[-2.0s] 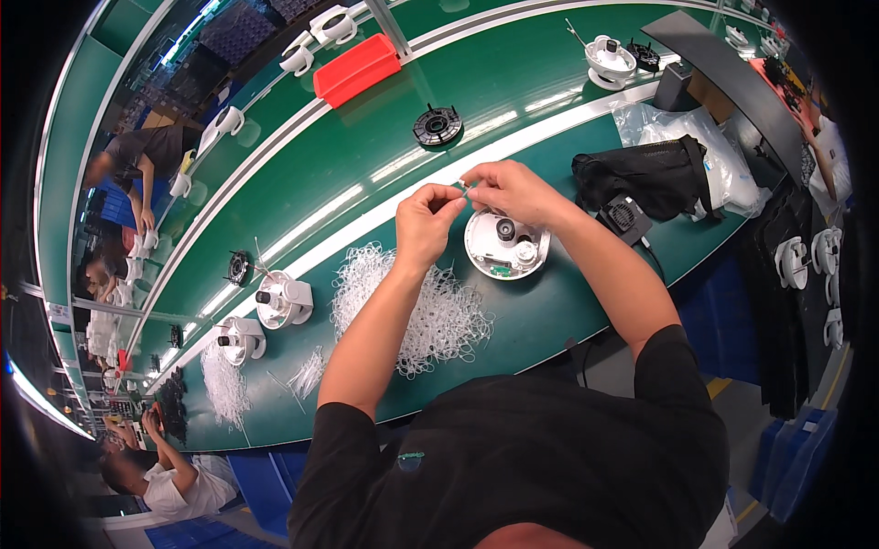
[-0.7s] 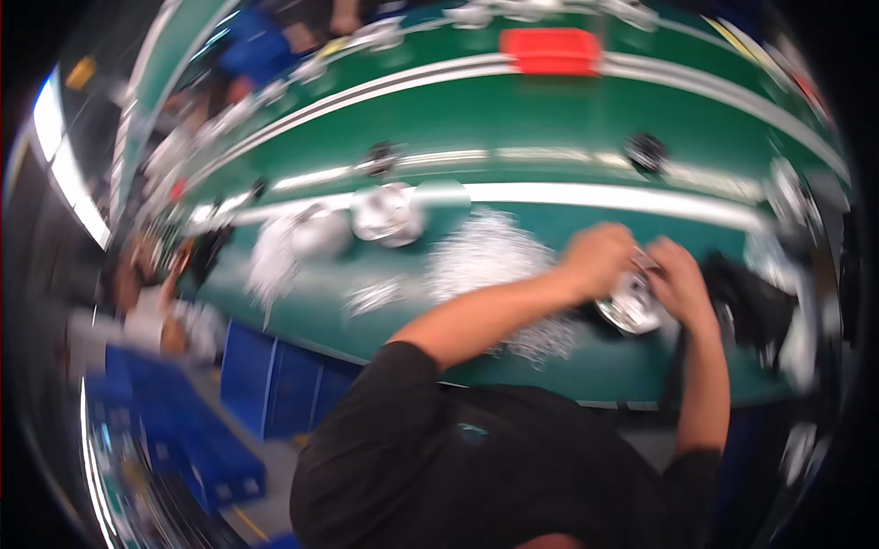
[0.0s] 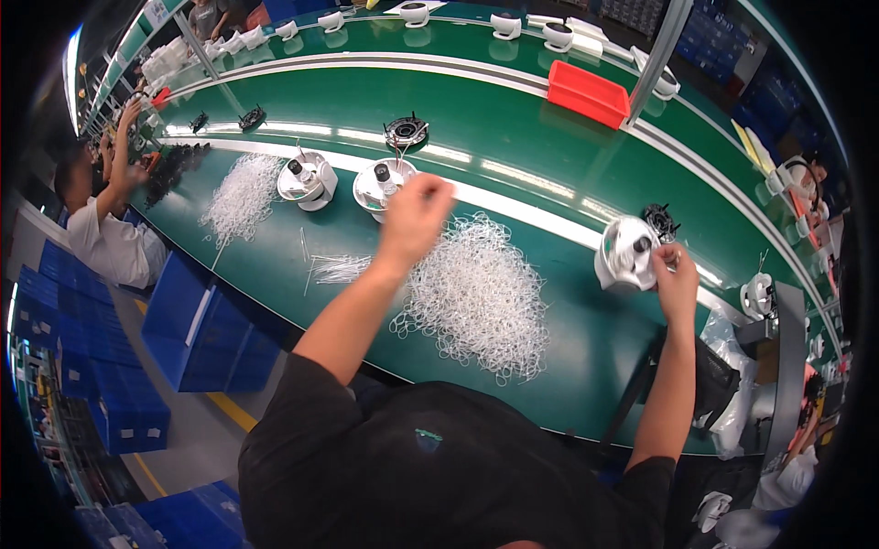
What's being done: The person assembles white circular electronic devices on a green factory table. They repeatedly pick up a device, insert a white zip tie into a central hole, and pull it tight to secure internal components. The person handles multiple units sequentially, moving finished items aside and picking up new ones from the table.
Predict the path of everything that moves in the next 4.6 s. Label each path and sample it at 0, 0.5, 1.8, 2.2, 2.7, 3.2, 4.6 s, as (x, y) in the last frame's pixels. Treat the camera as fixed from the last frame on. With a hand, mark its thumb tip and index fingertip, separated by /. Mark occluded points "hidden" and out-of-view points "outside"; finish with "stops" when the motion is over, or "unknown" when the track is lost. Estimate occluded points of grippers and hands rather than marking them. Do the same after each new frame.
white round electronic device: (626, 254) (723, 262) stops
white round electronic device: (383, 187) (394, 189) (607, 308) (611, 308) (615, 310) stops
thin white tie: hidden hidden hidden (556, 281) (609, 245) (613, 255) (614, 267)
left hand: (455, 193)/(449, 194) (369, 194)/(376, 193) (539, 304)/(544, 290) (550, 285)/(558, 278) (602, 228)/(600, 225) (606, 258)/(606, 251) (605, 270)/(603, 267)
right hand: (657, 256)/(656, 256) (643, 195)/(665, 196) (645, 283)/(638, 277) (634, 280)/(626, 274) (615, 269)/(609, 270) (619, 266)/(612, 268) (629, 267)/(620, 267)

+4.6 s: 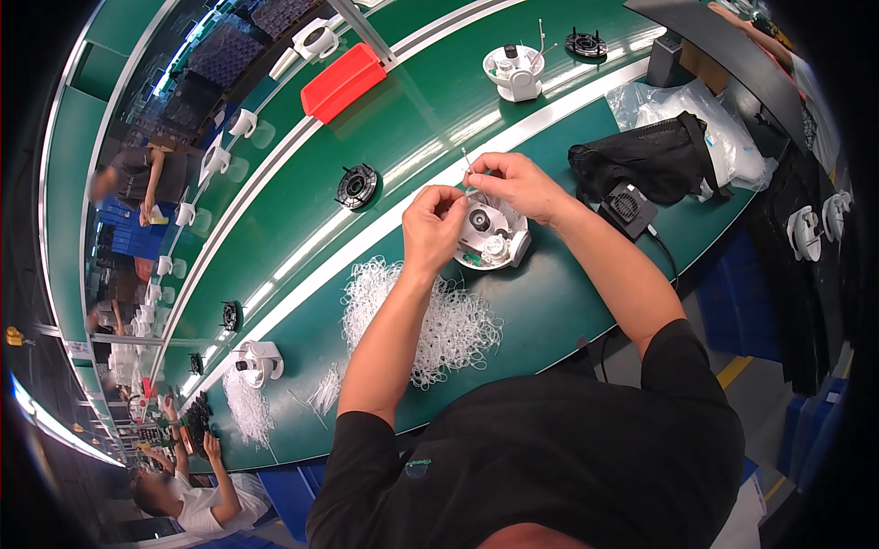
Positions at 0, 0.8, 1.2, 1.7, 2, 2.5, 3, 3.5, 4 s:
white round electronic device: (489, 231) (492, 234) (485, 240) (340, 199) (298, 233) (287, 257) stops
white round electronic device: (257, 362) (257, 362) (257, 362) (257, 362) (257, 362) (257, 362) (255, 346) (318, 331) (339, 312)
left hand: (463, 201)/(460, 200) (462, 214)/(456, 216) (461, 223)/(450, 217) (348, 204)/(353, 200) (307, 222)/(312, 230) (253, 381)/(257, 387) (262, 367)/(250, 352) (305, 349)/(292, 322) (310, 331)/(315, 310)
right hand: (473, 177)/(470, 184) (491, 210)/(491, 199) (497, 185)/(490, 165) (506, 194)/(506, 187) (509, 185)/(509, 182) (520, 179)/(522, 176) (429, 209)/(421, 197) (344, 329)/(302, 285) (369, 312)/(335, 263)

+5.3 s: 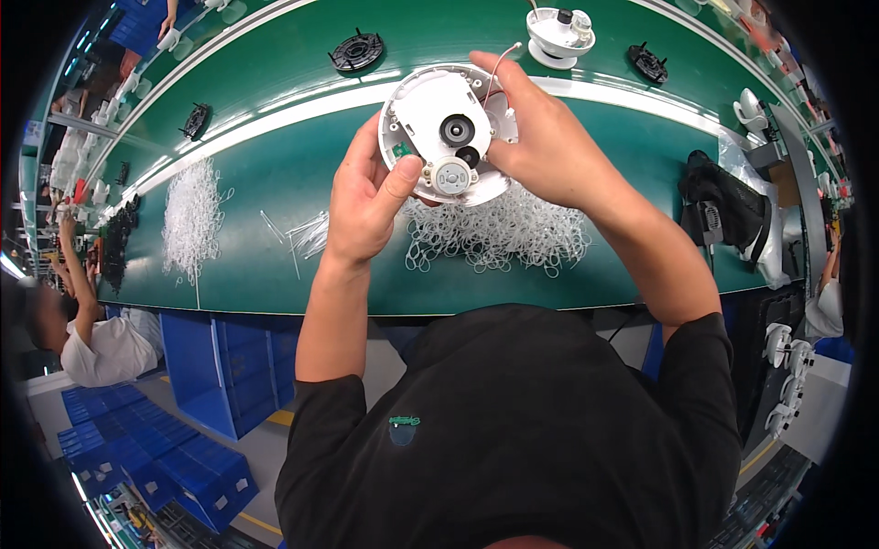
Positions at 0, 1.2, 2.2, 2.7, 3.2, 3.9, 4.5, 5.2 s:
white round electronic device: (446, 135) (447, 133) (412, 134) (398, 158) (383, 172) (361, 179) (391, 172) (415, 177)
left hand: (418, 156)/(404, 106) (451, 207)/(402, 119) (369, 210)/(338, 115) (303, 188)/(379, 105) (317, 160)/(386, 117) (325, 161)/(414, 108) (327, 164)/(385, 130) (302, 184)/(363, 126)
right hand: (483, 136)/(479, 59) (462, 141)/(453, 50) (469, 156)/(454, 69) (453, 192)/(446, 88) (513, 186)/(552, 114) (486, 310)/(459, 298) (479, 299)/(444, 219) (496, 267)/(456, 210)

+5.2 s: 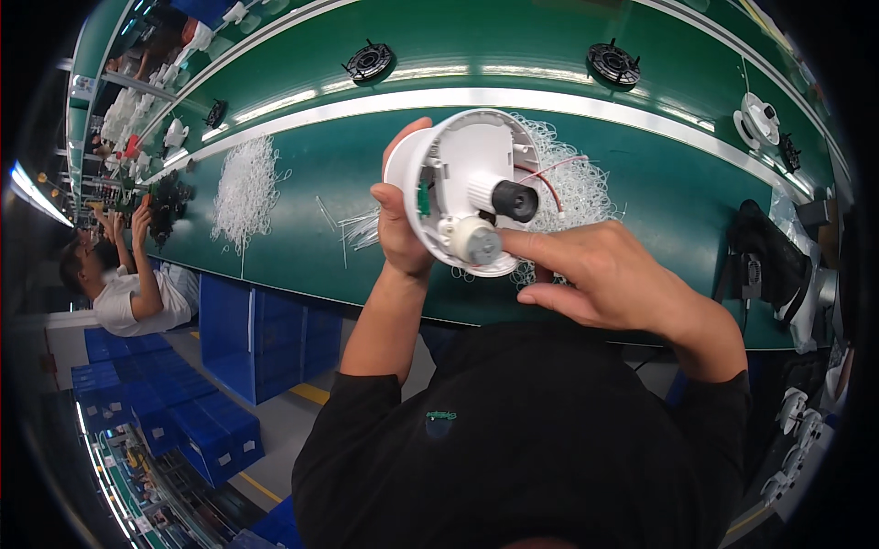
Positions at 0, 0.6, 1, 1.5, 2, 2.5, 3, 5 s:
white round electronic device: (470, 192) (448, 189) (474, 204) (493, 218) (484, 211) (478, 200) (474, 207) (459, 215)
left hand: (359, 186)/(424, 134) (358, 177)/(433, 144) (374, 179)/(452, 142) (395, 189)/(467, 146) (394, 186)/(470, 160) (401, 192)/(462, 165) (390, 198)/(456, 168) (352, 213)/(438, 168)
right hand: (534, 294)/(505, 235) (529, 291)/(504, 229) (529, 281)/(521, 251) (523, 263)/(540, 258) (521, 259)/(537, 254) (522, 246)/(531, 244) (516, 256)/(525, 251) (511, 257)/(524, 254)

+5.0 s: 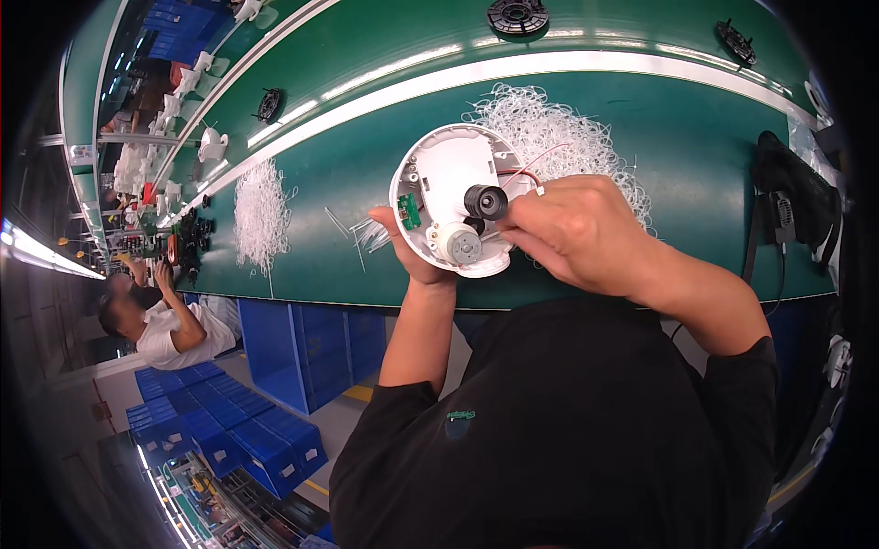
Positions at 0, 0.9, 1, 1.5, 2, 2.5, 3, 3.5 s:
white round electronic device: (460, 199) (463, 199) (465, 198) (475, 193) (408, 184) (414, 224) (416, 228) (388, 232)
right hand: (514, 236)/(527, 231) (512, 234)/(521, 225) (508, 236)/(519, 228) (522, 228)/(529, 219) (478, 239)/(440, 204) (456, 289)/(430, 264) (450, 291)/(441, 262) (416, 290)/(391, 283)

